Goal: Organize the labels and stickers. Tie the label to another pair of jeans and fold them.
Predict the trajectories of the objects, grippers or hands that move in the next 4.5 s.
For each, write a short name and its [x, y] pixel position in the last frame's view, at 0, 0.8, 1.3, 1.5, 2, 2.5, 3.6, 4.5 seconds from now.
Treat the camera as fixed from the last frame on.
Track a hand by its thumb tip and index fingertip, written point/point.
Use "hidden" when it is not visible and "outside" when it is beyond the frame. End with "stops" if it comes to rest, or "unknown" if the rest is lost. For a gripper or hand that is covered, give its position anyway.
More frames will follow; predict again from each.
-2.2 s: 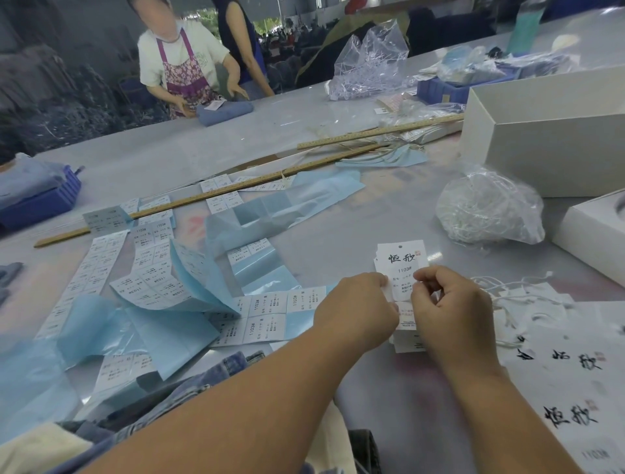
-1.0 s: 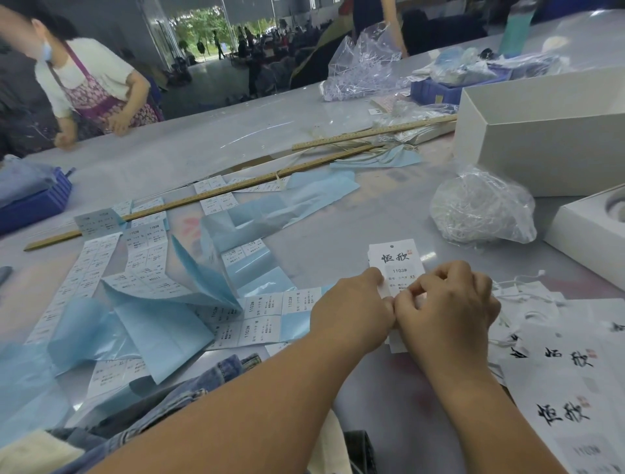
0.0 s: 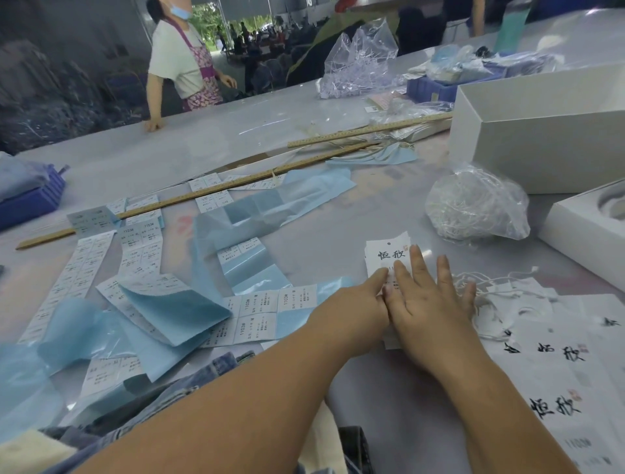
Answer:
white hang tag: [391, 266] [400, 281] [399, 283] [399, 282] [397, 283] [381, 261] [335, 283] outside
white tag string: hidden [465, 277] [465, 276] [464, 275] [440, 267] [428, 267] [394, 279] hidden
left hand: [372, 306]/[374, 274] [397, 299]/[374, 273] [395, 301]/[371, 281] [392, 300]/[369, 280] [383, 299]/[368, 288] [367, 266]/[362, 273] [355, 252]/[369, 259] outside
right hand: [392, 280]/[394, 255] [450, 298]/[447, 287] [445, 299]/[432, 301] [447, 305]/[435, 305] [446, 262]/[439, 267] [439, 276]/[435, 277] [357, 286]/[362, 277] unknown

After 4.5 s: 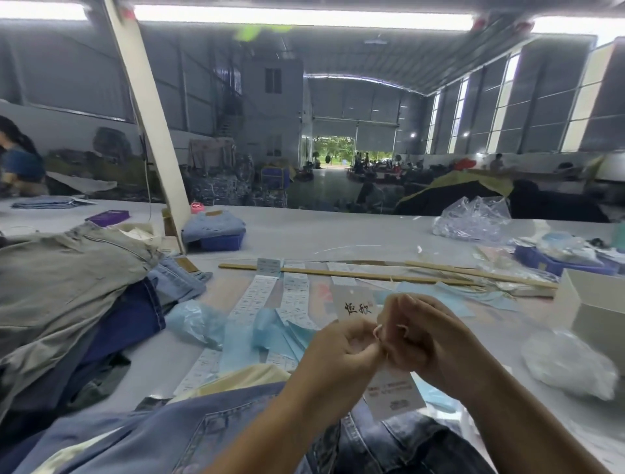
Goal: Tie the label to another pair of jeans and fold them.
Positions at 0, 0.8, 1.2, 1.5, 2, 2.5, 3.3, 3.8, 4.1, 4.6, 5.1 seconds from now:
white hang tag: [376, 357] [365, 363] [364, 374] [363, 383] [369, 383] [380, 379] [382, 404] [392, 418] [394, 423] outside outside
white tag string: [383, 332] [391, 349] [407, 371] [406, 385] [411, 406] [423, 411] [440, 432] outside outside [484, 450] outside
left hand: [394, 342]/[402, 344] [365, 345]/[359, 357] [370, 351]/[361, 372] [374, 362]/[361, 382] [385, 377]/[371, 392] [408, 382]/[394, 385] [413, 388]/[399, 405] [435, 414]/[402, 439] [423, 409]/[413, 434] [436, 473]/[409, 358] outside/[435, 389]
right hand: [401, 300]/[389, 339] [402, 358]/[391, 355] [424, 388]/[414, 390] [430, 408]/[418, 406] [429, 421]/[424, 431] [428, 395]/[421, 385] [416, 406]/[424, 420] [396, 439]/[411, 446] [417, 427]/[433, 451] [449, 399]/[439, 399] [423, 465]/outside

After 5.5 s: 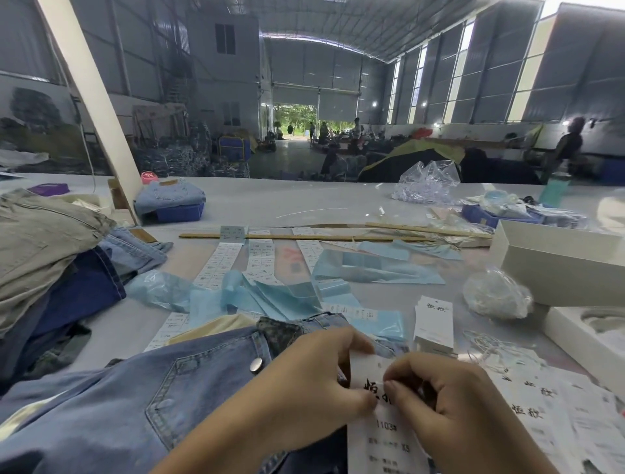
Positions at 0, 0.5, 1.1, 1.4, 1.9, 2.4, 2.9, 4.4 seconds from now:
white hang tag: [385, 422] [401, 447] [406, 456] [415, 448] [417, 432] [432, 433] [454, 460] hidden
left hand: [379, 394]/[382, 351] [405, 397]/[373, 404] [399, 391]/[375, 386] [424, 391]/[399, 391] [405, 372]/[428, 359] [416, 371]/[431, 363] [416, 356]/[417, 354] [362, 361]/[379, 341]
right hand: [383, 391]/[382, 401] [404, 407]/[408, 423] [411, 405]/[406, 416] [415, 399]/[409, 406] [420, 388]/[417, 385] [429, 377]/[418, 374] [402, 379]/[397, 387] [384, 376]/[399, 381]

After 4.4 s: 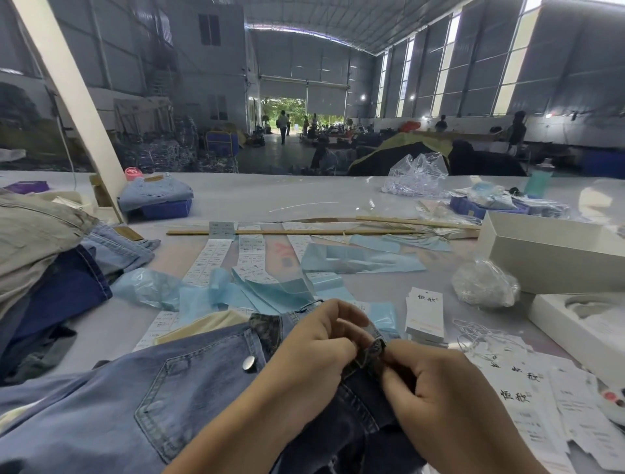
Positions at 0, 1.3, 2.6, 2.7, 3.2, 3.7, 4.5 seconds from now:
white hang tag: hidden hidden [392, 418] [392, 420] [389, 414] [386, 414] [399, 430]
blue jeans with metal button: [215, 396] [204, 398] [192, 395] stops
left hand: [355, 353]/[372, 333] [350, 346]/[375, 320] [339, 327]/[350, 350] [347, 336]/[362, 350] [347, 321]/[359, 321] [356, 357]/[367, 361] [360, 375]/[357, 384]
right hand: [377, 367]/[391, 371] [361, 358]/[374, 372] [363, 375]/[364, 353] [376, 370]/[363, 346] [373, 340]/[363, 310] [351, 372]/[335, 310] [356, 372]/[338, 335]

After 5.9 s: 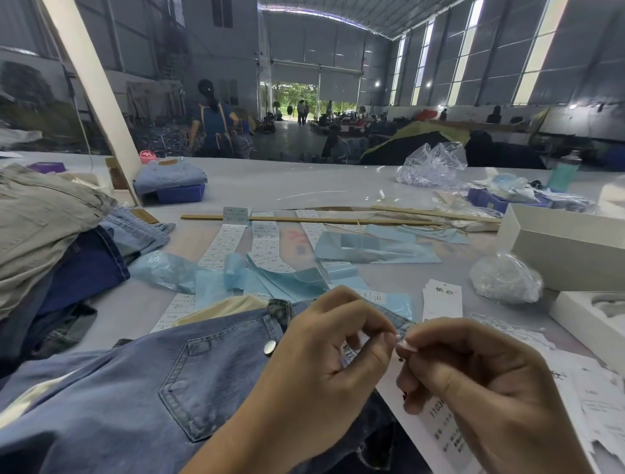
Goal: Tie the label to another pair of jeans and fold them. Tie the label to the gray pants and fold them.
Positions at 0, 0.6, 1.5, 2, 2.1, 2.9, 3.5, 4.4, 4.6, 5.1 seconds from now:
white hang tag: [435, 420] [431, 424] [437, 428] [438, 431] [439, 433] [438, 440] [465, 435] stops
white tag string: [402, 345] [397, 352] [402, 359] [397, 332] [395, 355] [398, 352] [397, 368] hidden hidden hidden
gray pants: [41, 223] [41, 223] [41, 223] [41, 223] [41, 223] [41, 223] [41, 223] [41, 223] [41, 223] outside
left hand: [397, 333]/[403, 347] [393, 347]/[398, 358] [405, 358]/[400, 356] [388, 322]/[378, 342] [380, 315]/[372, 339] [370, 320]/[363, 336] [315, 332]/[306, 316] [118, 331]/[93, 318] [49, 322]/[14, 305] outside
right hand: [413, 382]/[399, 355] [402, 374]/[421, 300] [409, 378]/[413, 334] [401, 327]/[410, 335] [399, 355]/[407, 345] [430, 397]/[440, 387] [389, 352]/[398, 328] [95, 352]/[103, 320] [44, 330]/[56, 306] [7, 298]/[34, 292]

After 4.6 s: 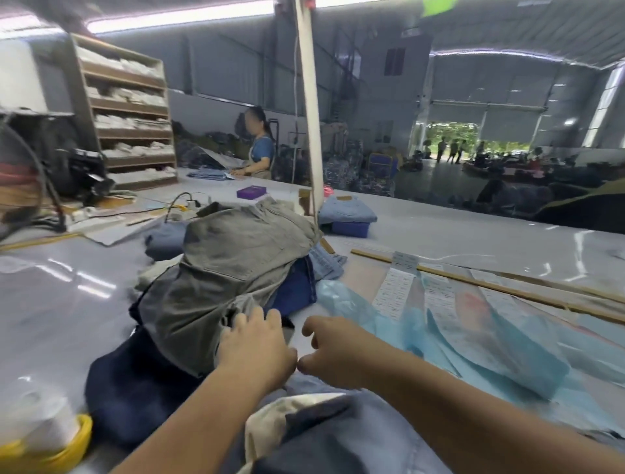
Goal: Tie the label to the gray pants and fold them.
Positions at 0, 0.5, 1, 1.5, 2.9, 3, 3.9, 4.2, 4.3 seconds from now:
gray pants: [229, 274] [233, 264] [240, 254] [261, 262] outside outside outside outside outside
left hand: [296, 343]/[274, 318] [250, 312]/[240, 283] [243, 293]/[238, 291] [289, 334]/[274, 311] outside unknown
right hand: [299, 353]/[302, 331] [259, 304]/[273, 304] [267, 259]/[288, 265] [296, 258]/[335, 233] outside outside outside outside outside

